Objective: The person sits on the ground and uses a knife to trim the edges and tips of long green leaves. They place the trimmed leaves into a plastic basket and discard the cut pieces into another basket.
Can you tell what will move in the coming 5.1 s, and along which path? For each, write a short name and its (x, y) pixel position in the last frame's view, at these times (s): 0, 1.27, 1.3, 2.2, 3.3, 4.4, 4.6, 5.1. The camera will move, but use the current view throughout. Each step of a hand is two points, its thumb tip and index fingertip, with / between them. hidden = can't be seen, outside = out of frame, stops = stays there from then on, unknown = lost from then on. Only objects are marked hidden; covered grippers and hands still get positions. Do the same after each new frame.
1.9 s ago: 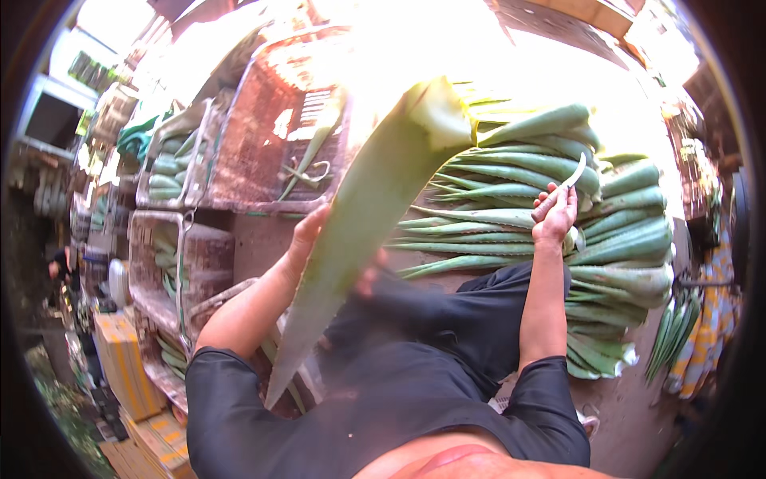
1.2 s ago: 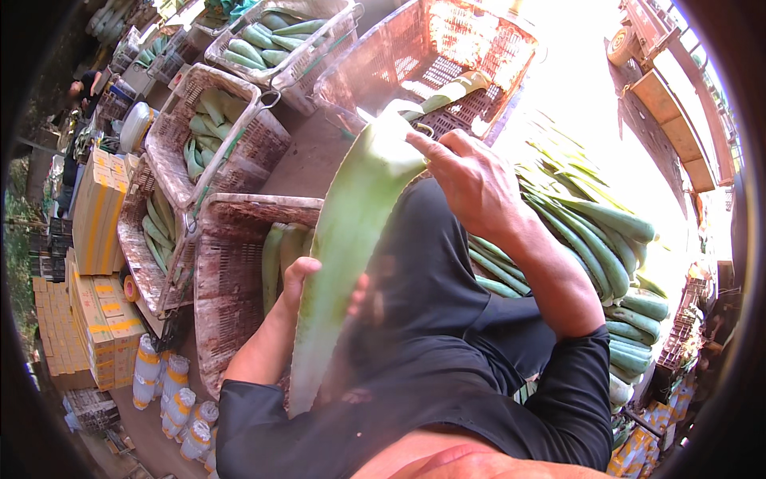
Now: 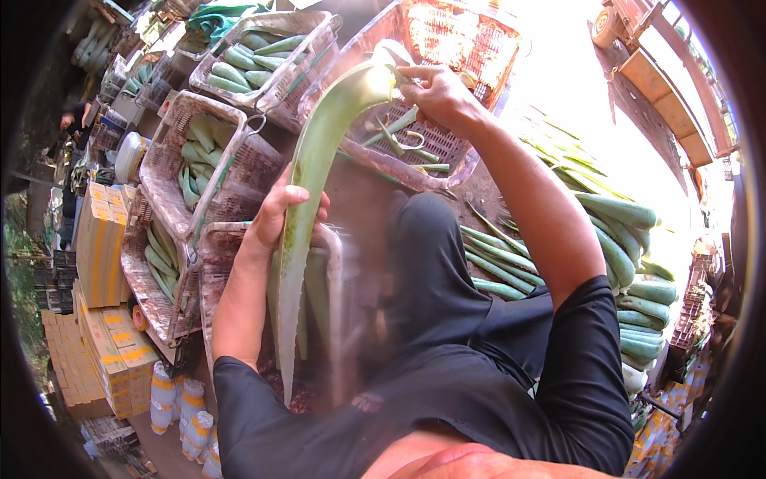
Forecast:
curved knife with wooden handle: (403, 77) (380, 132) (388, 142) (440, 157) (427, 92) (497, 166) (527, 170) (570, 187)
broad green aloe leaf: (304, 198) (185, 107) (184, 113) (231, 229) (220, 161) (186, 340) (207, 345) (337, 294)
left hand: (303, 192)/(316, 169) (169, 129)/(172, 102) (167, 130)/(172, 102) (210, 259)/(213, 223) (218, 184)/(217, 151) (155, 363)/(143, 307) (195, 356)/(195, 317) (346, 307)/(324, 282)
right hand: (405, 91)/(399, 75) (394, 120)/(394, 88) (387, 139)/(386, 107) (436, 177)/(439, 144) (405, 139)/(429, 84) (491, 188)/(501, 158) (520, 187)/(528, 162) (559, 203)/(570, 182)

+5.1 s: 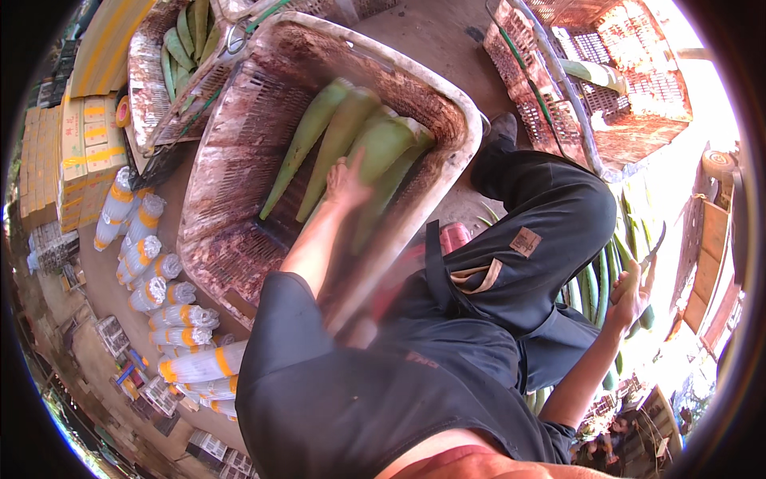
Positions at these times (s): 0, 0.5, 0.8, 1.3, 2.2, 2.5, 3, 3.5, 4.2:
curved knife with wooden handle: (647, 261) (633, 267) (627, 330) (587, 376) (589, 375) (593, 374) (603, 350) (602, 342) (591, 382)
broad green aloe leaf: (366, 168) (384, 159) hidden hidden hidden hidden hidden hidden hidden
pale aloe leaf with dark blemishes: hidden hidden (546, 259) (546, 259) (558, 256) (611, 266) (613, 217) (667, 65) hidden
left hand: (366, 188)/(360, 148) (382, 194)/(377, 158) (333, 59)/(330, 51) (573, 243)/(580, 241) (564, 274)/(578, 266) (616, 293)/(635, 300) (627, 284)/(657, 293) unknown
right hand: (634, 265)/(648, 256) (621, 263)/(637, 258) (628, 324)/(636, 325) (589, 372)/(587, 371) (590, 374)/(590, 371) (594, 373)/(593, 372) (604, 345)/(606, 345) (604, 333)/(605, 333) (589, 384)/(591, 379)

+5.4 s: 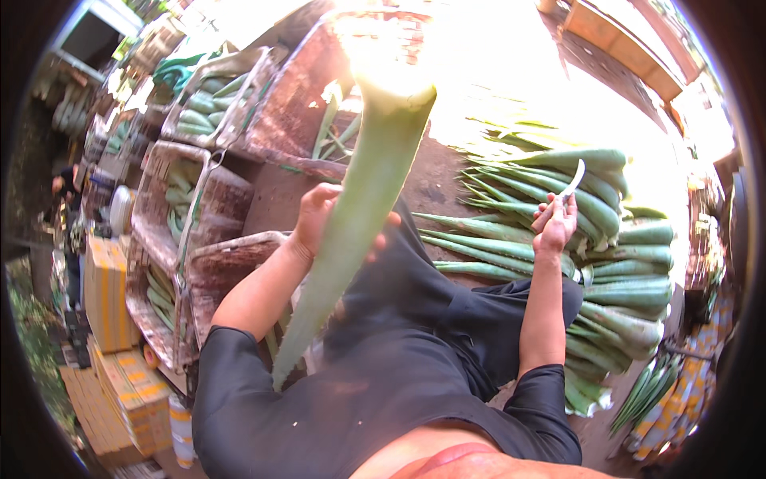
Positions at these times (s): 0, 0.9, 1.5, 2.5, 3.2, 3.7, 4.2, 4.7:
curved knife with wooden handle: (566, 193) (288, 156) (293, 136) (365, 106) (321, 141) (405, 150) (443, 146) (482, 162)
long green aloe leaf: (359, 216) (288, 255) (279, 239) (136, 136) (169, 146) (189, 260) (229, 316) (306, 287)
left hand: (326, 181)/(393, 193) (269, 268)/(303, 252) (267, 257)/(280, 227) (103, 146)/(111, 134) (147, 172)/(153, 148) (149, 236)/(162, 197) (236, 320)/(210, 301) (319, 297)/(296, 282)
right hand: (558, 198)/(566, 189) (335, 177)/(296, 155) (313, 154)/(297, 131) (357, 127)/(365, 101) (324, 140)/(322, 116) (402, 161)/(413, 139) (436, 157)/(450, 135) (476, 175)/(489, 153)

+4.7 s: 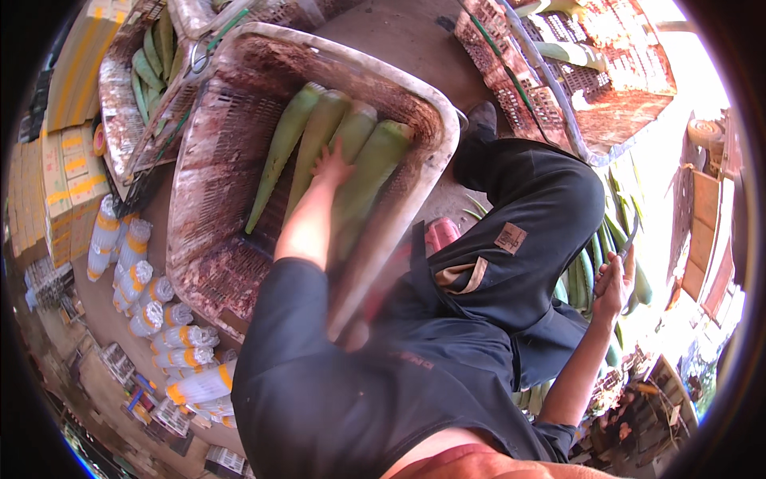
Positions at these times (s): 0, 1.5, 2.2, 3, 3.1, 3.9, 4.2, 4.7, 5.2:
curved knife with wooden handle: (626, 249) (598, 358) (594, 357) (605, 331) (609, 328) (592, 364) (595, 366) (592, 361) (589, 357)
green aloe leaf with scuffed base: hidden (532, 248) (599, 267) (615, 209) (644, 164) hidden hidden hidden hidden
wide green serrated aloe leaf: hidden (536, 269) (536, 269) (536, 269) (536, 269) (542, 260) (537, 257) (580, 269) (655, 318)
left hand: (352, 172)/(335, 137) (522, 255)/(536, 240) (594, 277)/(603, 277) (551, 219)/(623, 187) (586, 177)/(652, 145) (520, 251)/(533, 237) (515, 257)/(533, 242) (566, 279)/(571, 268) (630, 286)/(663, 280)
right hand: (619, 255)/(630, 244) (598, 360)/(599, 356) (596, 356)/(595, 355) (607, 325)/(607, 325) (609, 322)/(610, 323) (592, 363)/(591, 361) (594, 369)/(595, 365) (593, 361)/(593, 358) (592, 353)/(592, 352)

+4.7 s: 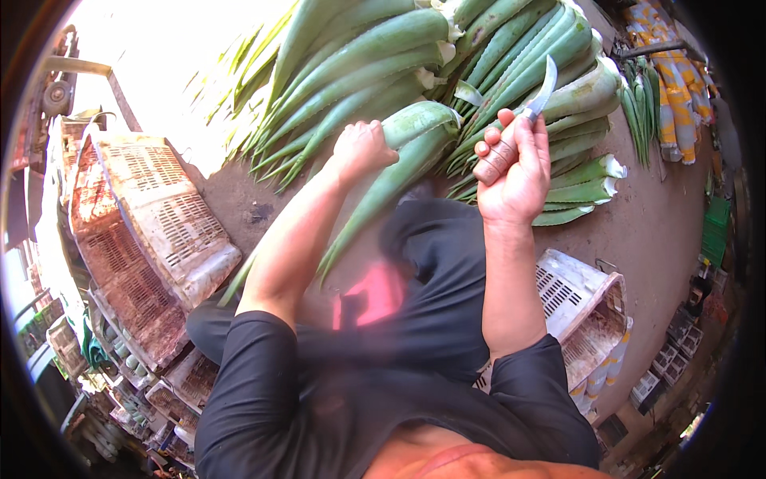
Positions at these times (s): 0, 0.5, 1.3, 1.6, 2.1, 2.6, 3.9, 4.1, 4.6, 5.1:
curved knife with wooden handle: (529, 114) (523, 110) (219, 257) (193, 421) (191, 419) (180, 416) (157, 347) (152, 338) (175, 300) (136, 378)
wide green serrated aloe leaf: (353, 156) (217, 379) (255, 462) (259, 447) (256, 448) (255, 449) (213, 445) (205, 439) outside (171, 458)
left hand: (384, 155)/(372, 137) (242, 339)/(178, 308) (249, 444)/(256, 420) (274, 443)/(274, 414) (279, 448)/(276, 419) (278, 450)/(268, 417) (230, 430)/(198, 408) (221, 420)/(188, 401) outside/(132, 468) (185, 461)/(171, 451)
right hand: (525, 120)/(523, 105) (510, 106)/(512, 98) (239, 280)/(218, 242) (215, 419)/(188, 425) (213, 416)/(190, 420) (204, 412)/(180, 416) (167, 354)/(152, 341) (159, 346)/(146, 331) (188, 321)/(171, 284) (152, 385)/(120, 371)

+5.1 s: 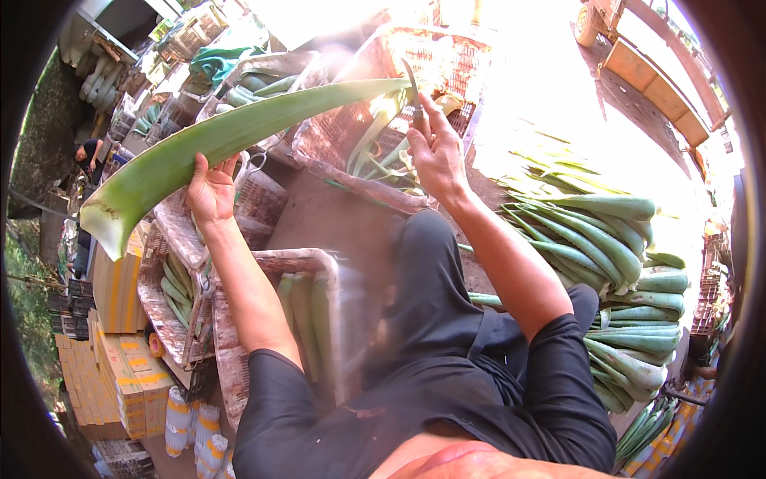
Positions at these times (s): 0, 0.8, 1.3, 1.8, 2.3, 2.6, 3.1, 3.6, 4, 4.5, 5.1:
curved knife with wooden handle: (418, 105) (505, 177) (553, 203) (563, 221) (622, 254) (629, 265) (648, 309) (644, 321) (627, 287) (548, 213) (381, 207)
wide green serrated aloe leaf: (227, 132) (182, 330) (280, 315) (311, 303) hidden hidden hidden hidden hidden hidden hidden
yellowish green aloe leaf: (485, 299) (485, 299) (485, 299) (485, 299) (485, 299) (485, 299) (548, 283) (632, 243) (471, 93) (332, 231) (335, 290)
left hand: (195, 158)/(199, 137) (132, 324)/(139, 287) (291, 336)/(267, 316) (321, 320)/(310, 315) (402, 186)/(400, 155) (506, 260)/(514, 248) (504, 297)/(517, 276) (576, 250)/(574, 245) outside/(600, 16) (305, 225)/(363, 220) (327, 297)/(364, 291)
right hand: (411, 126)/(424, 86) (498, 192)/(504, 168) (546, 218)/(558, 196) (547, 237)/(560, 212) (619, 244)/(633, 233) (624, 264)/(630, 261) (646, 309)/(648, 309) (644, 315)/(647, 318) (627, 279)/(630, 279) (541, 223)/(550, 203) (426, 229)/(391, 204)

